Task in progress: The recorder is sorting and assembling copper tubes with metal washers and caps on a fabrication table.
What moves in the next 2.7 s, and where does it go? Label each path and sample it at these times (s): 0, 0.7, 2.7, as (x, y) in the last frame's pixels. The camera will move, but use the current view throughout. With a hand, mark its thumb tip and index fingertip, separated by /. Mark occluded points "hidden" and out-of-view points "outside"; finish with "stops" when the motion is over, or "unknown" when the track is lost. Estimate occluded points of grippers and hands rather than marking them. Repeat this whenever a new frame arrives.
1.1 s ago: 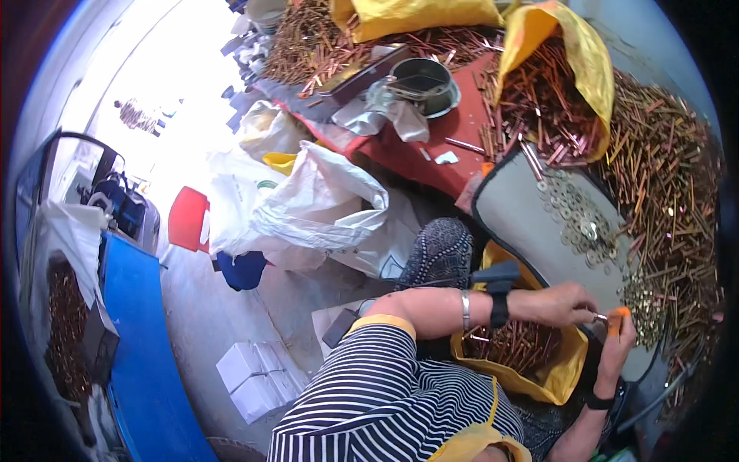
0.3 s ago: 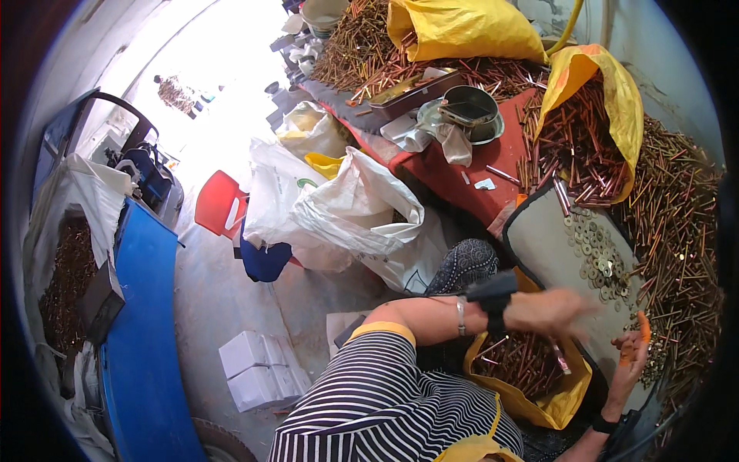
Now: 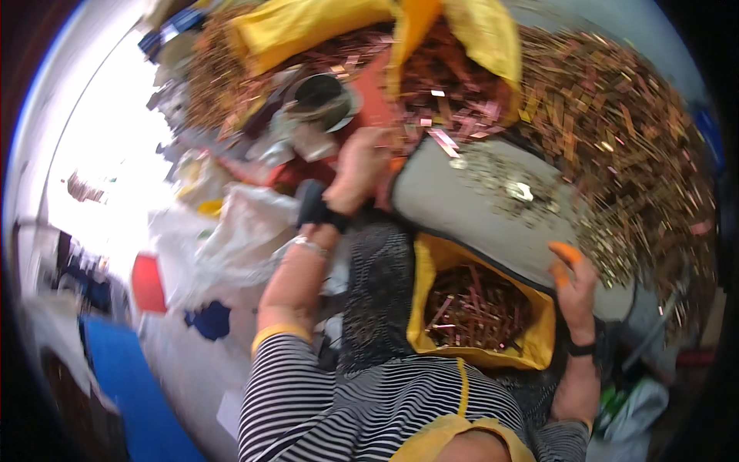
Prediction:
small bunch of copper tubes: hidden (408, 130) (391, 116)
left hand: (387, 149)/(391, 131) (400, 149)/(416, 127) (391, 127)/(388, 116)
right hand: (555, 261)/(553, 246) (544, 269)/(542, 256) (533, 277)/(533, 263)

